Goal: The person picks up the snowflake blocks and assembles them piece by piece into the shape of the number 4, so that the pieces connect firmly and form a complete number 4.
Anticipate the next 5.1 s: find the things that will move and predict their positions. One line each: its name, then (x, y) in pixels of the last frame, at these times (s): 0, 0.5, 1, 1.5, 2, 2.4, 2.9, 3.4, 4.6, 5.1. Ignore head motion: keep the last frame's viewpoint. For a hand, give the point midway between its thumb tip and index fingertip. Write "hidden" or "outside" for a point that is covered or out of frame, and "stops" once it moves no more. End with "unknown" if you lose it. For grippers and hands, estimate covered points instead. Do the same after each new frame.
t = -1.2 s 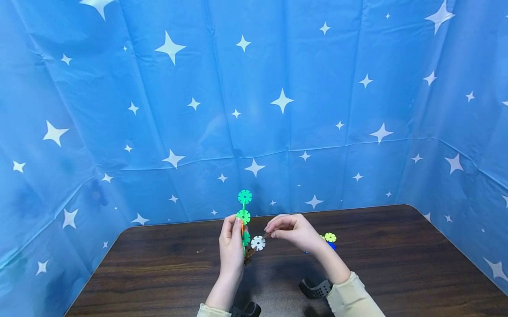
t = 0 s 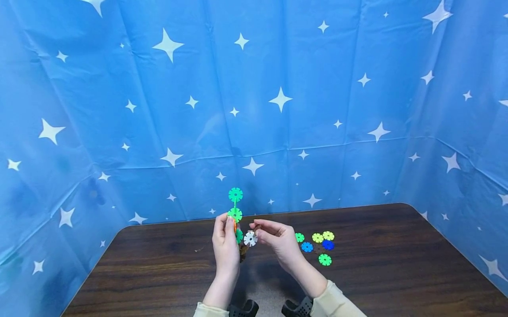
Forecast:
green snowflake block: (325, 260) (325, 260) (325, 260) (325, 260) (325, 260) (325, 260) (325, 261) (324, 260) (272, 218) (269, 221)
right hand: (249, 221) (251, 219) (279, 223) (310, 243) (316, 252) (315, 252) (315, 255) (313, 249) (266, 210) (263, 213)

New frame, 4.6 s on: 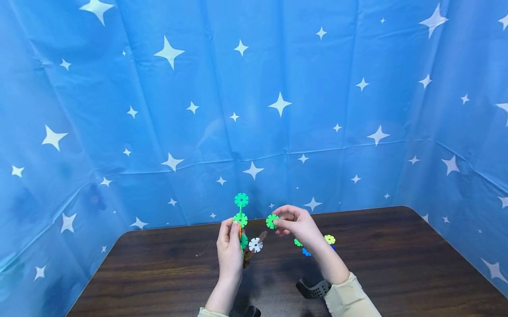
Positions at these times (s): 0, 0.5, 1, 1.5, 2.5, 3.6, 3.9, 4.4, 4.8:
yellow snowflake block: (329, 240) (329, 240) (329, 240) (329, 240) (329, 240) (329, 240) (329, 240) (331, 239) (314, 222)
right hand: (266, 214) (263, 217) (261, 220) (260, 221) (291, 213) (318, 229) (318, 232) (320, 232) (303, 215)

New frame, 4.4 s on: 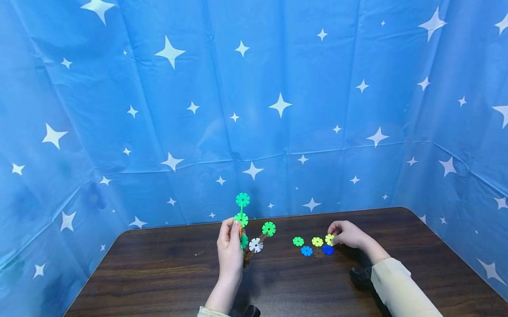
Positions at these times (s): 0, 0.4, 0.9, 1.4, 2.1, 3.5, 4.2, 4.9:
yellow snowflake block: (330, 240) (313, 222) (281, 218) (279, 221) (278, 222) (272, 225) (272, 225) (274, 218)
right hand: (319, 232) (303, 215) (275, 211) (273, 215) (272, 215) (269, 219) (269, 219) (268, 211)

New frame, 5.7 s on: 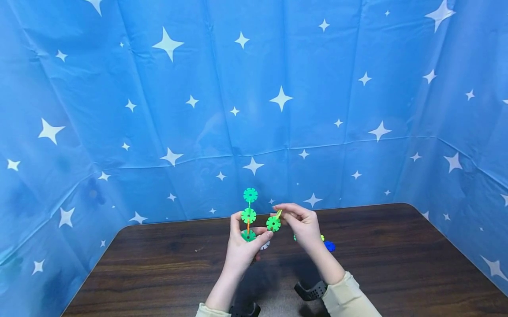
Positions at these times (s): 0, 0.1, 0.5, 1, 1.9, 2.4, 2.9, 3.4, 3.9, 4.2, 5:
dark blue snowflake block: (330, 247) (330, 247) (330, 247) (330, 247) (330, 247) (330, 247) (330, 247) (330, 247) (330, 245) (320, 226) (293, 205)
right hand: (271, 206) (271, 206) (274, 209) (276, 212) (281, 203) (305, 219) (316, 235) (318, 237) (317, 237) (308, 220) (281, 201)

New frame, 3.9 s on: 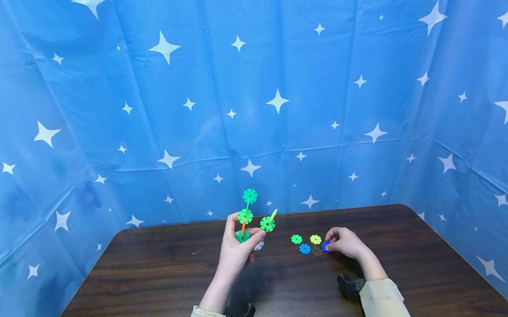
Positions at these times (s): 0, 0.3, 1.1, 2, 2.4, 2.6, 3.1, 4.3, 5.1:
multicolored snowflake block assembly: (244, 228) (245, 229) (247, 230) (248, 231) (250, 231) (251, 232) (251, 230) (238, 211) (235, 211)
green snowflake block: (268, 225) (269, 225) (270, 227) (273, 229) (274, 230) (276, 234) (276, 231) (262, 218) (259, 221)
yellow snowflake block: (273, 215) (275, 216) (277, 218) (279, 220) (281, 220) (283, 227) (284, 224) (272, 214) (269, 218)
dark blue snowflake block: (326, 247) (317, 228) (288, 206) (286, 210) (285, 213) (289, 218) (290, 218) (282, 208) (278, 212)
right hand: (315, 239) (305, 221) (279, 203) (275, 206) (276, 210) (280, 217) (280, 215) (270, 207) (269, 210)

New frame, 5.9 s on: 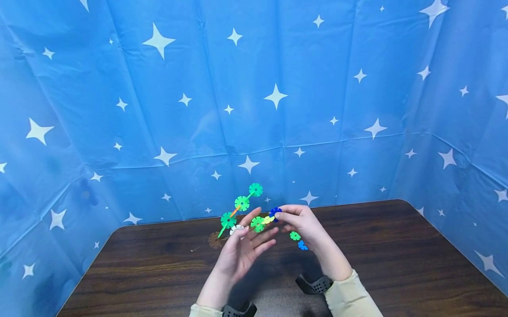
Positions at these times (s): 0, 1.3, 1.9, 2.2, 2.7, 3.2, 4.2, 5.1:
yellow snowflake block: (268, 220) (270, 225) stops
dark blue snowflake block: (275, 213) (280, 220) stops
brown snowflake block: (316, 248) (316, 248) (316, 248) (316, 248) (315, 247) (296, 237) (265, 243) (264, 243)
right hand: (268, 211) (287, 213) (308, 240) (307, 241) (308, 240) (289, 233) (261, 240) (260, 238)

